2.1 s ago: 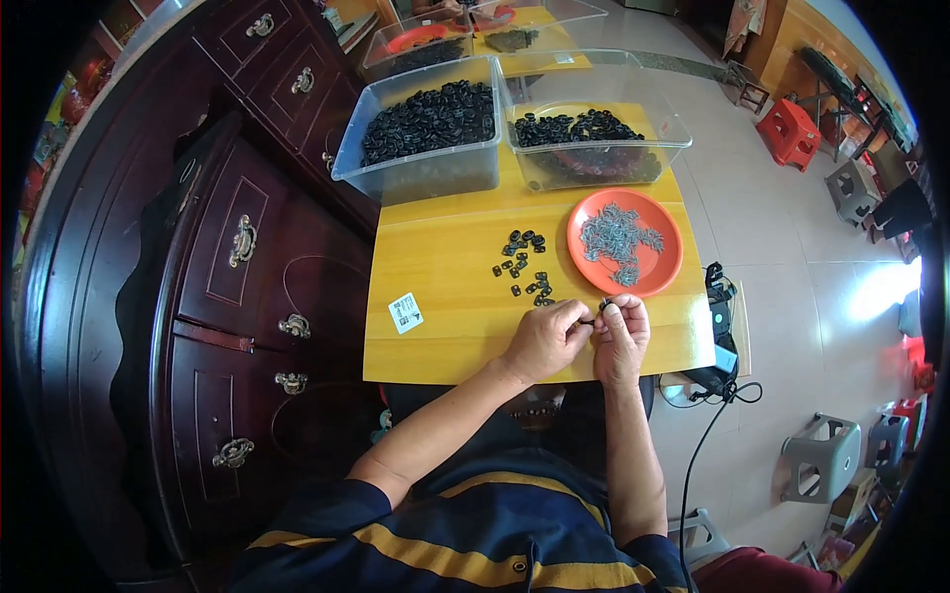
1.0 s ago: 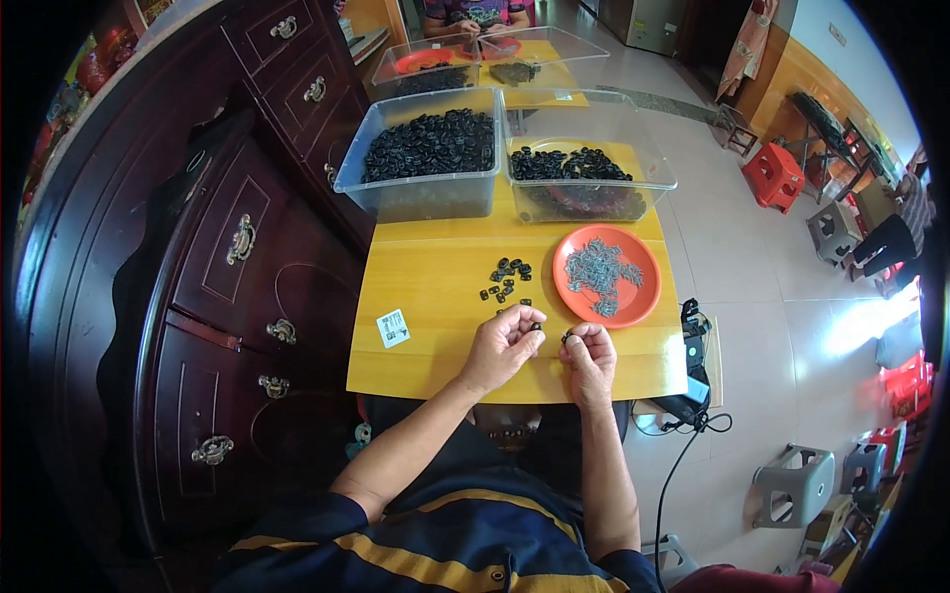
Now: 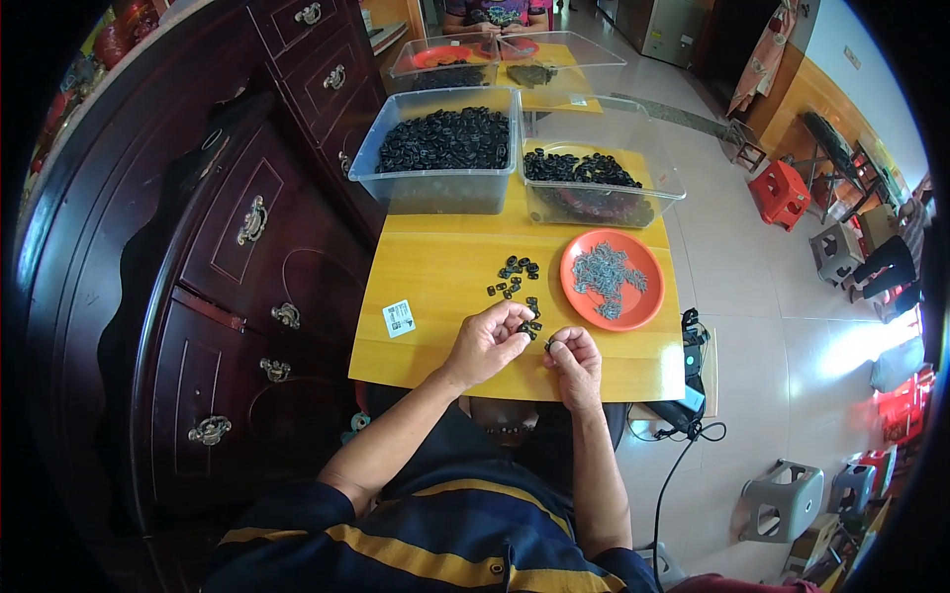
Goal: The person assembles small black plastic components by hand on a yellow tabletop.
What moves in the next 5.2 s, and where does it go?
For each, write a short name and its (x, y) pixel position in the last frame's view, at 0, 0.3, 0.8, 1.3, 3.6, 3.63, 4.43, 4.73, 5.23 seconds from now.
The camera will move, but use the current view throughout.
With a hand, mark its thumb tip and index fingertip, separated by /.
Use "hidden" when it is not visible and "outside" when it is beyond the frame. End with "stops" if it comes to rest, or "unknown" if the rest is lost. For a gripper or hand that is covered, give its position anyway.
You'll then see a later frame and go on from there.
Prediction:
left hand: (525, 338)/(530, 324) (527, 344)/(528, 330) (528, 352)/(533, 334) (528, 344)/(530, 332) (531, 350)/(538, 332) (531, 351)/(538, 333) (533, 351)/(542, 337) (528, 353)/(542, 337) (537, 358)/(545, 330)
right hand: (555, 343)/(558, 338) (555, 344)/(558, 340) (551, 346)/(554, 341) (556, 346)/(559, 341) (548, 346)/(550, 341) (548, 346)/(550, 341) (548, 343)/(550, 339) (542, 345)/(541, 340) (540, 343)/(532, 344)

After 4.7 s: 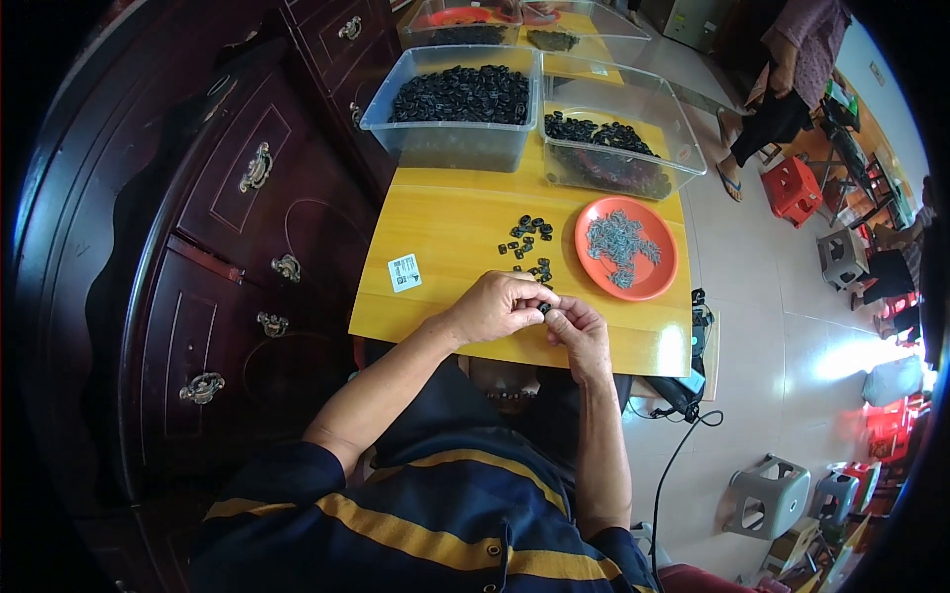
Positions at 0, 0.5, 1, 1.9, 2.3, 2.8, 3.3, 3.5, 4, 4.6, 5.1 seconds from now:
small black plastic housing: (546, 310) (544, 309) (541, 310) (545, 299) (542, 300) (536, 302) (540, 301) (541, 299) (535, 301) stops
right hand: (552, 310)/(551, 304) (550, 307)/(542, 307) (552, 303)/(542, 303) (557, 296)/(547, 303) (553, 295)/(544, 303) (548, 295)/(542, 301) (550, 295)/(543, 299) (551, 295)/(545, 299) (545, 297)/(539, 301) (537, 297)/(530, 302) (538, 296)/(531, 301)

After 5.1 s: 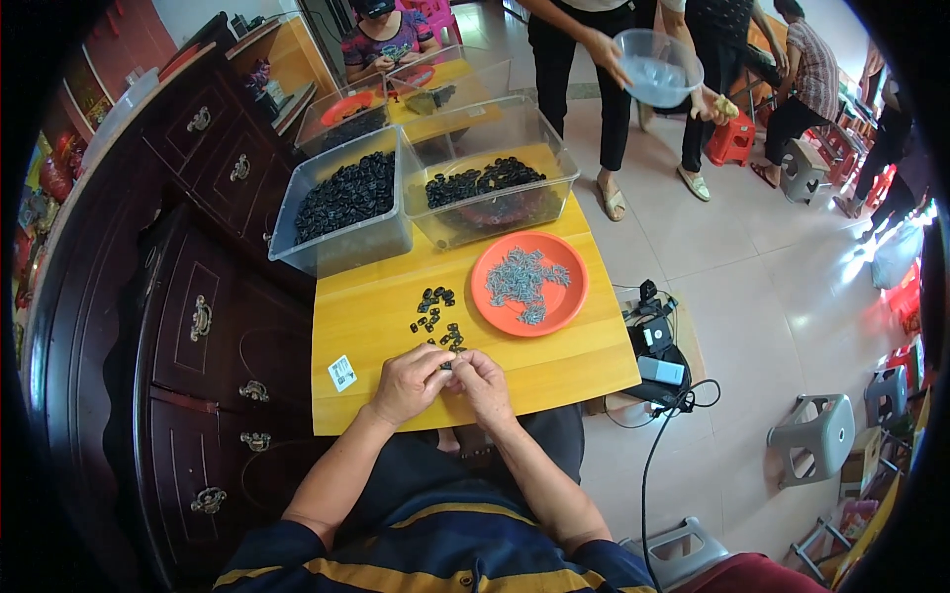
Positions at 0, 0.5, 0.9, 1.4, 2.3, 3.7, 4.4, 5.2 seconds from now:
clear rectangular plastic bin: (488, 175) (488, 175) (488, 175) (488, 175) (480, 167) (575, 114) (621, 129) (623, 123)
small black plastic cap: (447, 365) (447, 366) (437, 351) (355, 264) hidden hidden hidden hidden
small black plastic housing: (448, 366) (448, 366) (437, 352) (355, 266) hidden hidden hidden hidden
left hand: (449, 373)/(451, 357) (448, 372)/(449, 356) (440, 360)/(439, 345) (363, 273)/(357, 260) (351, 210)/(348, 205) (552, 106)/(559, 107) (508, 158)/(502, 137) (590, 212)/(600, 173)
right hand: (457, 360)/(453, 367) (458, 360)/(453, 367) (459, 357)/(452, 367) (484, 322)/(482, 320) (513, 179)/(511, 190) (606, 170)/(612, 179) (643, 184)/(648, 191) (692, 175)/(685, 173)

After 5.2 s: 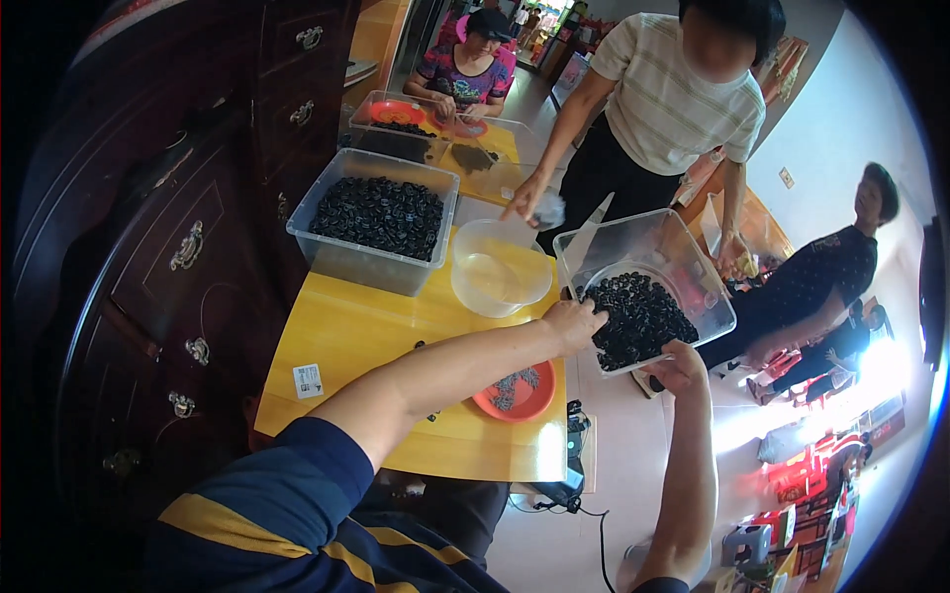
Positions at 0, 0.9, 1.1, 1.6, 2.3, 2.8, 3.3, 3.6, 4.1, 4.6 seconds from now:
clear rectangular plastic bin: (643, 289) (644, 246) (612, 230) (585, 209) (570, 176) (586, 170) (654, 212) stops
left hand: (583, 340)/(606, 315) (611, 321)/(602, 314) (596, 306)/(591, 299) (590, 296)/(589, 287) (583, 267)/(580, 261) (561, 255)/(559, 249) (424, 312)/(432, 309) (349, 403)/(352, 398) (359, 393)/(361, 385) outside
right hand: (666, 344)/(660, 339) (677, 264)/(681, 264) (655, 235)/(669, 244) (621, 204)/(654, 190) (585, 207)/(606, 158) (537, 382)/(538, 366) (473, 407)/(470, 400) (449, 413)/(447, 406) (445, 414)/(440, 409) (440, 414)/(437, 409)

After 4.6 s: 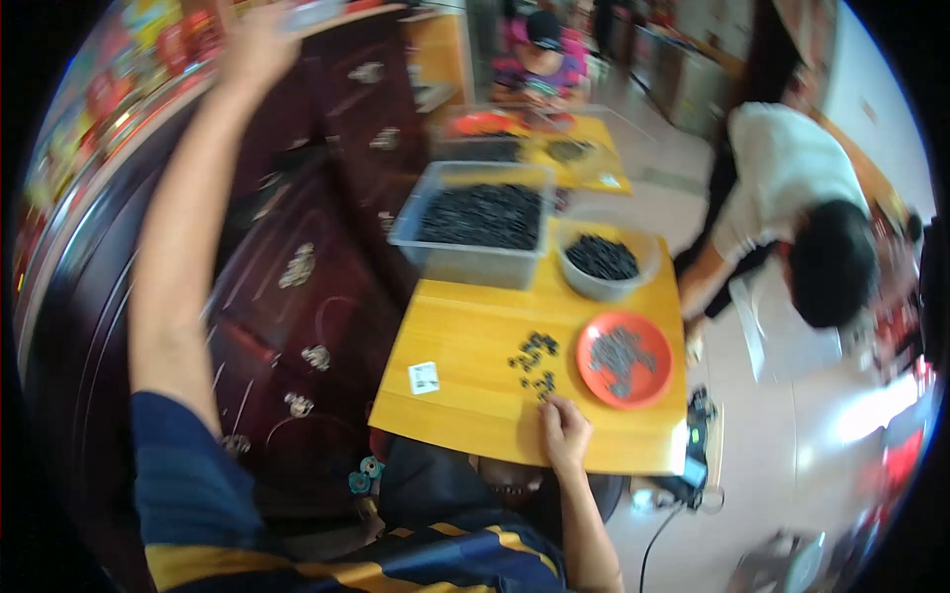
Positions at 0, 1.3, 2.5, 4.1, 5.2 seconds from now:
left hand: (288, 26)/(288, 3) (264, 2)/outside (594, 269)/(599, 259) (566, 356)/(567, 355) (523, 399)/(527, 387)
right hand: (551, 406)/(549, 402) (539, 405)/(538, 399) (538, 410)/(537, 403) (553, 408)/(548, 404) (581, 409)/(579, 406)

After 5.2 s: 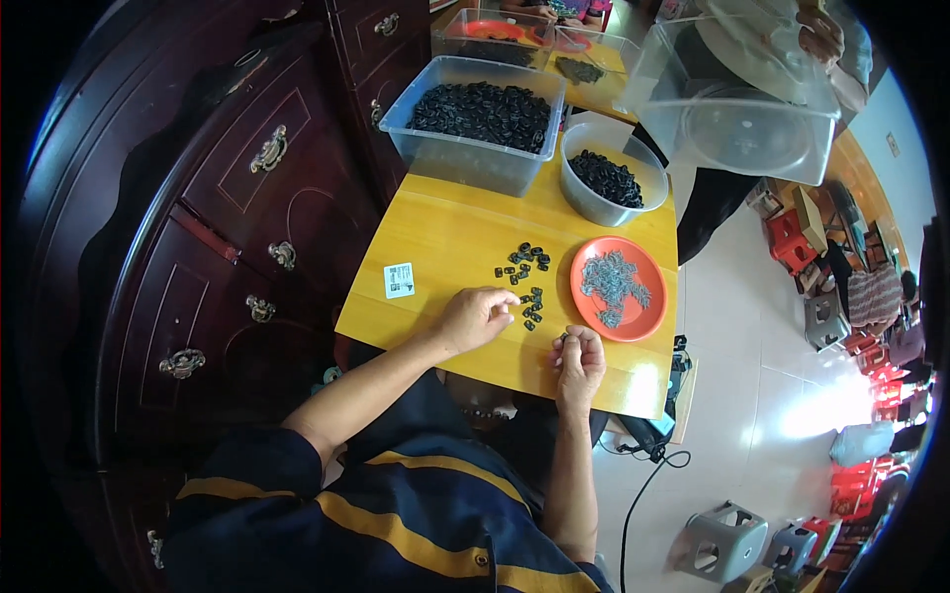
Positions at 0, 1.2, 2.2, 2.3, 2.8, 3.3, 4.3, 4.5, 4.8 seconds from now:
small black plastic housing: (528, 325) (528, 325) (528, 325) (528, 325) (528, 325) (528, 325) (548, 332) stops
left hand: (510, 314)/(515, 302) (596, 312)/(594, 311) (596, 306)/(595, 302) (596, 302)/(595, 299) (592, 302)/(594, 296) (603, 299)/(610, 295) (540, 329)/(542, 315) stops
right hand: (571, 334)/(568, 331) (548, 343)/(549, 335) (544, 341)/(542, 336) (544, 341)/(543, 336) (543, 339)/(542, 335) (547, 341)/(544, 338) (550, 339)/(551, 326) (552, 340)/(555, 324) (554, 339)/(559, 329)

